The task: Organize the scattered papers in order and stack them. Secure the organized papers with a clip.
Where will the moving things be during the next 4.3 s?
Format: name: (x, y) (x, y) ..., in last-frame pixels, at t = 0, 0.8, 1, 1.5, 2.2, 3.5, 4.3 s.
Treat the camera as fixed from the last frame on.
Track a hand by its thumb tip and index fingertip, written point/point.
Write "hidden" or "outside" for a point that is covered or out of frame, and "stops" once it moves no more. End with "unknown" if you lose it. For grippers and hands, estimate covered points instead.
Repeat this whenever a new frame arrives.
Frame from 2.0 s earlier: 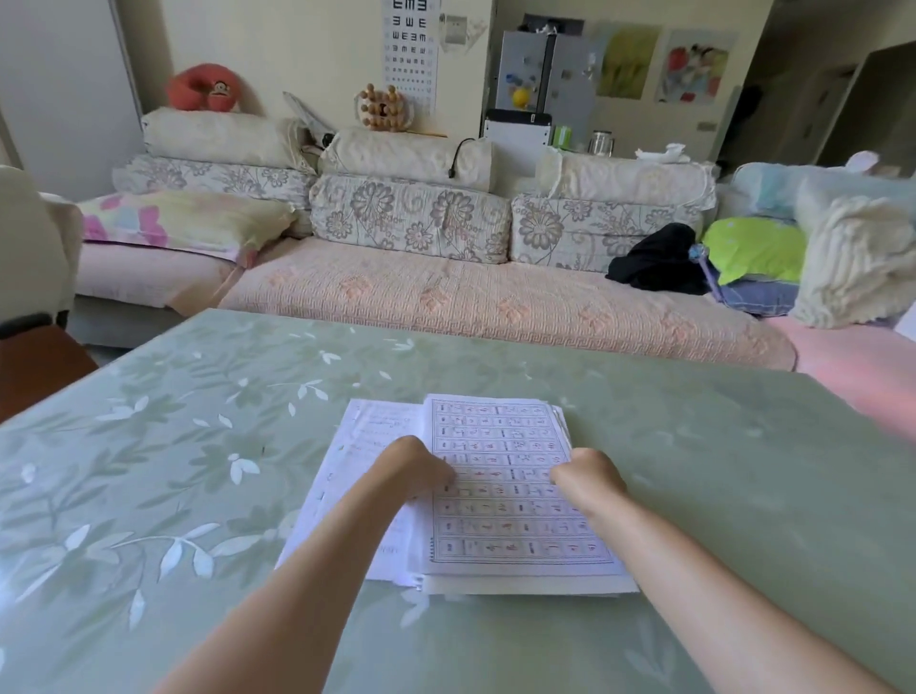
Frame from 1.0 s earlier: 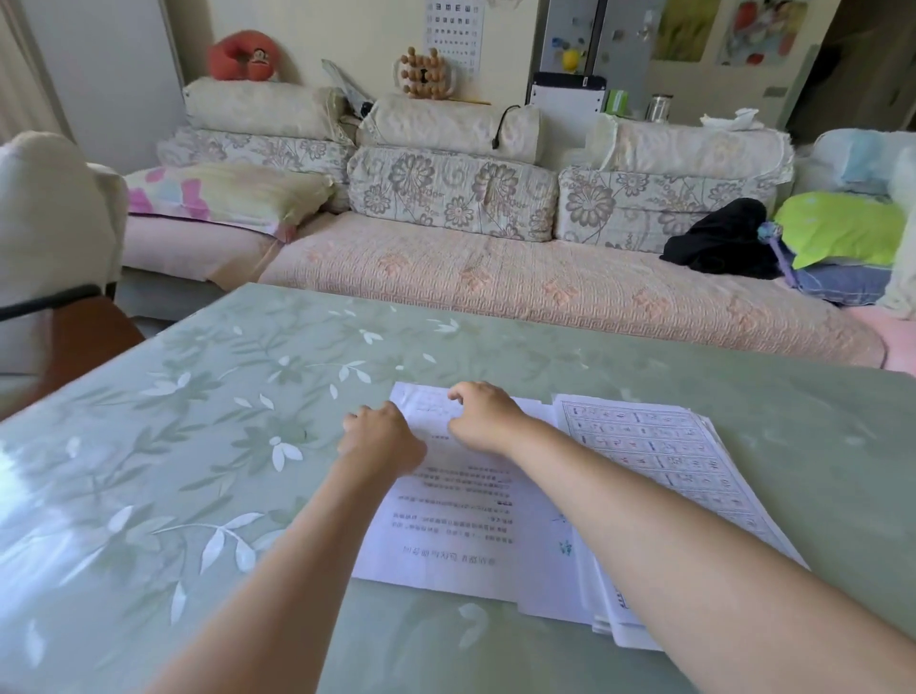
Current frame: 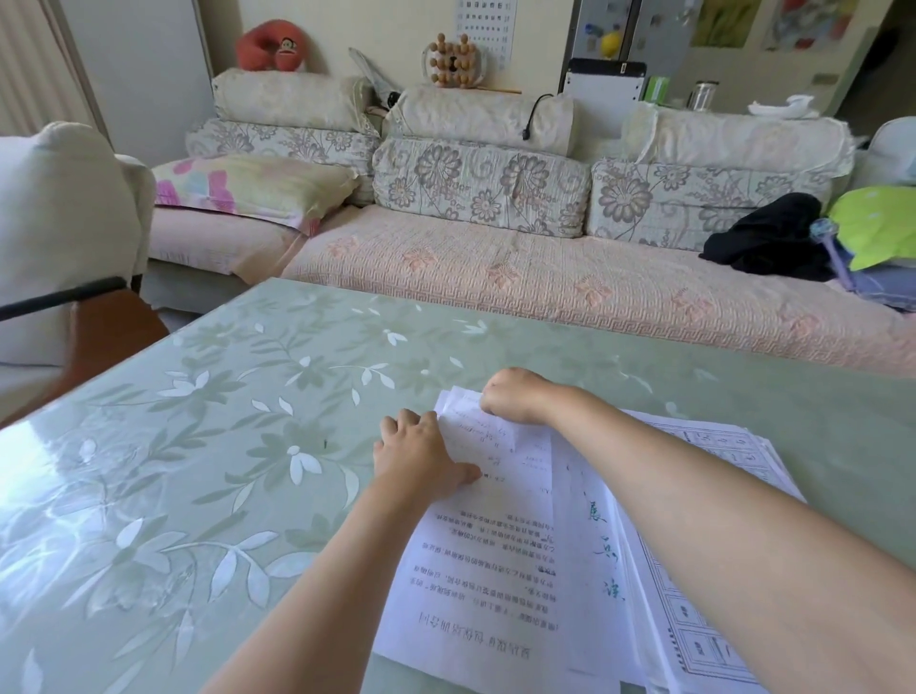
thin bunch of loose white sheets: (501, 541) (512, 546) (532, 547) (563, 555) (534, 520) (688, 440) outside
left hand: (480, 463)/(436, 423) (470, 447)/(453, 428) (477, 442)/(470, 441) (510, 458)/(507, 463) (456, 440)/(446, 418) (474, 361)/(469, 332) (652, 502)/(609, 456)
right hand: (495, 410)/(503, 404) (549, 412)/(534, 424) (580, 419)/(545, 405) (577, 413)/(570, 422) (534, 419)/(556, 365) (648, 396)/(637, 370) (857, 563)/(864, 556)

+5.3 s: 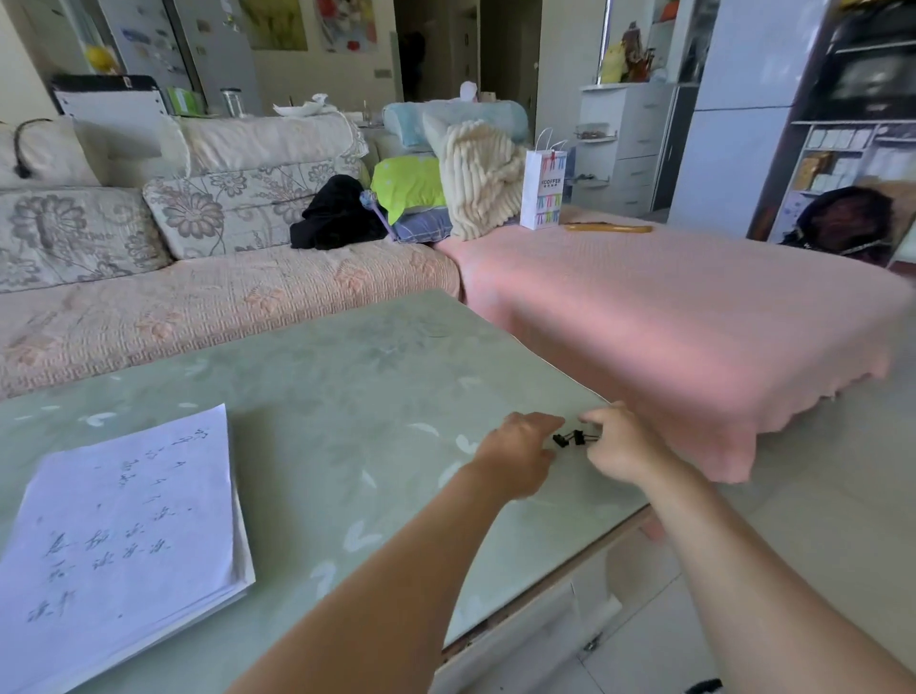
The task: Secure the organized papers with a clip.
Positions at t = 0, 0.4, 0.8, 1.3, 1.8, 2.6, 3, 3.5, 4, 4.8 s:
black binder clip: (560, 439) (529, 450) (456, 468) (290, 503) (93, 544) (93, 544) (93, 544) (93, 544) (93, 544) (72, 539)
black binder clip: (580, 436) (558, 437) (467, 423) (203, 464) (15, 531) outside outside outside outside hidden
left hand: (547, 445)/(559, 413) (518, 441)/(531, 436) (466, 473)/(462, 462) (197, 456)/(200, 469) (61, 518)/(76, 499) outside outside/(1, 512) (7, 507)/(33, 489) outside outside
right hand: (602, 449)/(577, 422) (557, 446)/(549, 442) (478, 425)/(484, 440) (253, 459)/(253, 470) (71, 526)/(83, 528) (22, 493)/outside (20, 498)/(5, 516) (33, 497)/(38, 506) outside (91, 540)/(98, 534)

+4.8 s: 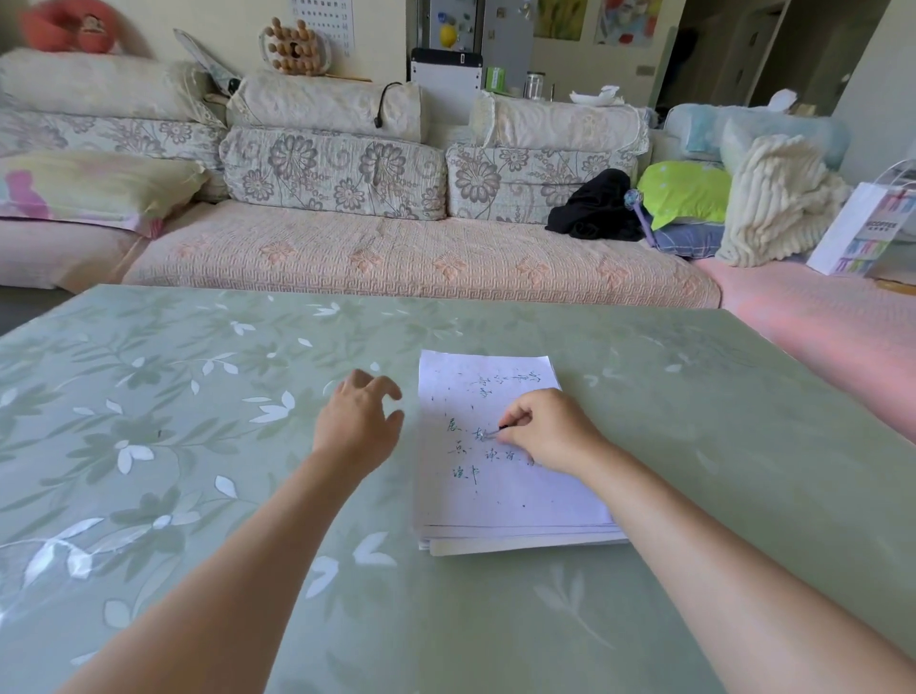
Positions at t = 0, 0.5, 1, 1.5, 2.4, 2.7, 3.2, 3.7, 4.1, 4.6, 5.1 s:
thick stack of papers: (504, 446) (504, 446) (504, 446) (504, 446) (504, 446) (504, 446) (506, 444) (508, 446) (505, 432) (505, 423) (510, 411)
black binder clip: (499, 429) (485, 389) (482, 400) (489, 390) (402, 388) (353, 436) (342, 455) (342, 455) (342, 455) (342, 455) hidden
left hand: (398, 410)/(398, 396) (479, 392)/(486, 396) (480, 401)/(485, 411) (473, 387)/(484, 389) (410, 395)/(416, 396) (357, 433)/(358, 426) (480, 464)/(459, 417) (505, 566)/(502, 468) (477, 544)/(472, 500) (467, 498)/(470, 489) (425, 391)/(424, 425)
right hand: (496, 435)/(504, 432) (486, 391)/(484, 401) (485, 395)/(479, 407) (494, 401)/(486, 410) (425, 395)/(416, 406) (434, 421)/(427, 411) (573, 438)/(592, 434) (510, 478)/(503, 441) (495, 543)/(492, 471) (510, 506)/(516, 491) (548, 474)/(506, 450)

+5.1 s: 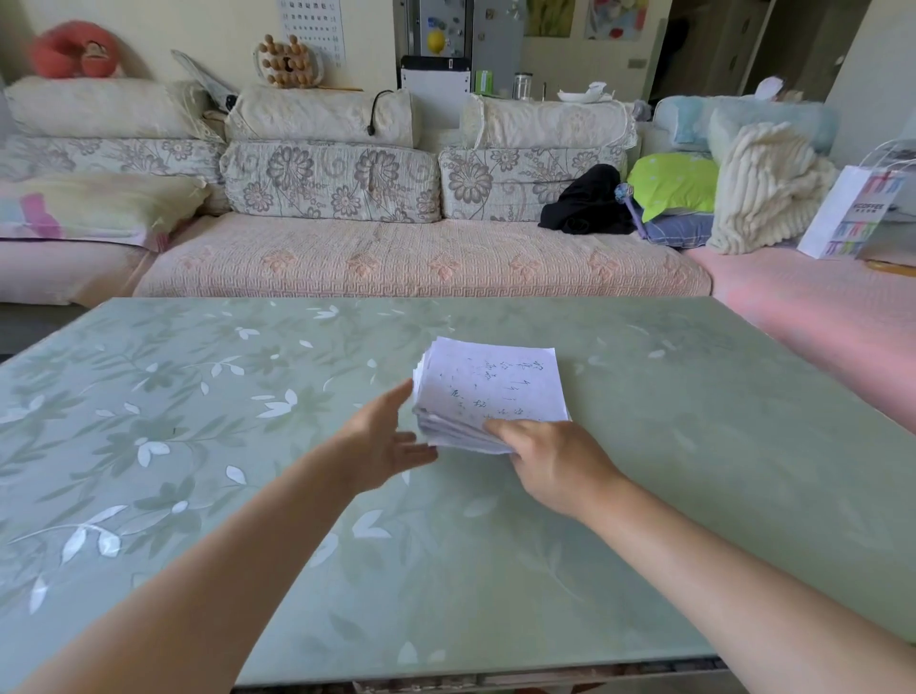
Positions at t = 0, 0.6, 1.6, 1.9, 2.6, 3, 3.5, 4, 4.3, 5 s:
thick stack of papers: (494, 396) (493, 405) (505, 343) (513, 345) (514, 355) (515, 361) (504, 367) (540, 363) (541, 383) (541, 389)
left hand: (413, 380)/(415, 413) (448, 408)/(442, 388) (460, 320)/(421, 295) (442, 221)/(426, 268) (475, 292)/(442, 267) (457, 326)/(459, 302) (523, 302)/(528, 264) (445, 295)/(415, 276) (433, 276)/(425, 298) (529, 280)/(527, 275)
right hand: (528, 452)/(489, 432) (531, 434)/(538, 402) (554, 348)/(567, 307) (569, 324)/(563, 307) (587, 323)/(585, 297) (592, 307)/(636, 236) (589, 311)/(614, 291) (619, 356)/(627, 338) (627, 370)/(627, 342) (644, 374)/(634, 360)

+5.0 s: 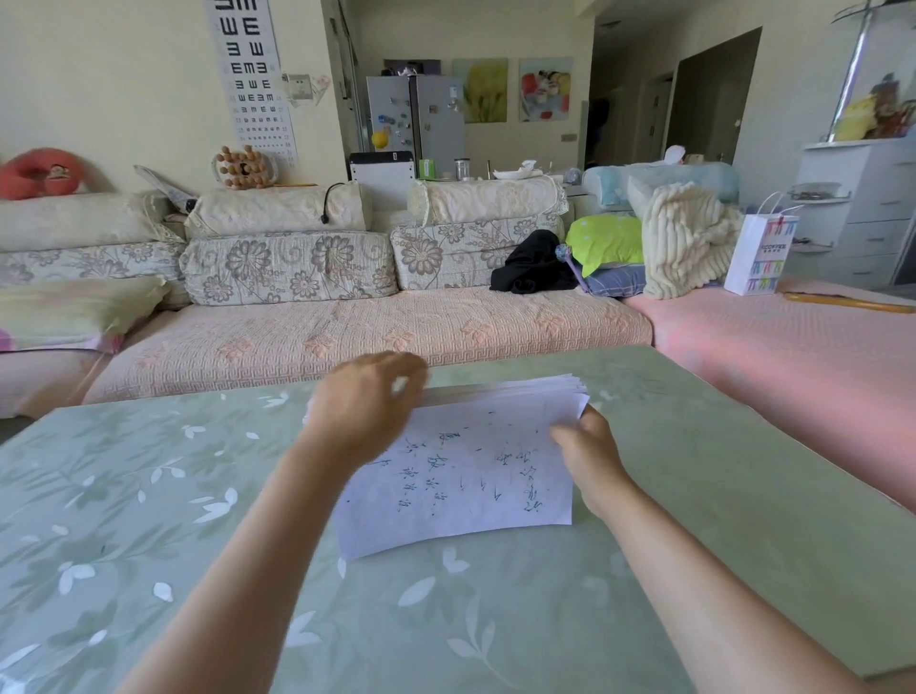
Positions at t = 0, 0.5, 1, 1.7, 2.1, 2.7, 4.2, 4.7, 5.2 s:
thick stack of papers: (458, 465) (442, 457) (459, 462) (451, 462) (453, 461) (432, 401) (433, 410) stops
left hand: (424, 368)/(427, 362) (558, 404)/(574, 347) (381, 419)/(377, 404) (350, 418)/(346, 376) (498, 407)/(498, 382) (407, 356)/(402, 336) (429, 266)/(436, 256) (501, 320)/(509, 269) (354, 338)/(349, 328)
right hand: (554, 438)/(542, 426) (547, 423)/(540, 394) (560, 428)/(554, 422) (553, 435)/(550, 428) (554, 432)/(542, 420) (498, 415)/(525, 381) (473, 381)/(475, 351) stops

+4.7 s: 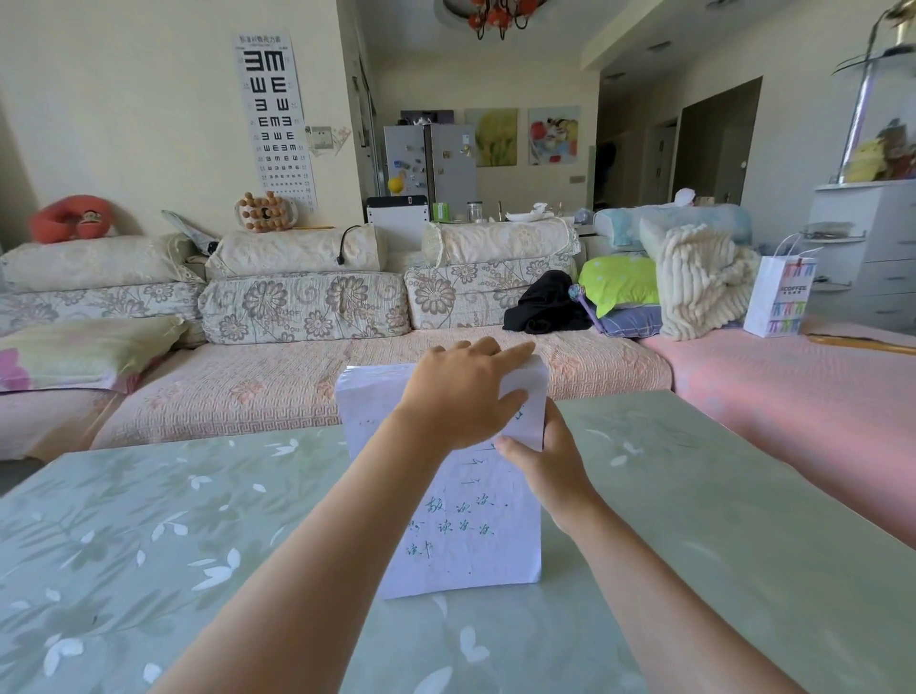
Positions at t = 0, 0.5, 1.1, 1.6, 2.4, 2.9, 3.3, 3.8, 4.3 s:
thick stack of papers: (451, 479) (451, 477) (451, 481) (406, 500) (451, 521) (454, 530) (445, 526) (456, 530) (441, 537)
left hand: (526, 382)/(533, 328) (371, 399)/(365, 388) (407, 487)/(399, 460) (392, 462)/(398, 426) (356, 482)/(351, 482) (335, 451)/(333, 460) (522, 451)/(505, 413) (350, 488)/(356, 466) (347, 501)/(356, 476)
right hand: (499, 441)/(502, 401) (500, 439)/(503, 407) (506, 447)/(504, 418) (492, 449)/(501, 358) (544, 497)/(537, 469) (552, 496)/(552, 489) (555, 491)/(546, 482) (546, 487)/(543, 479) (358, 485)/(368, 471)

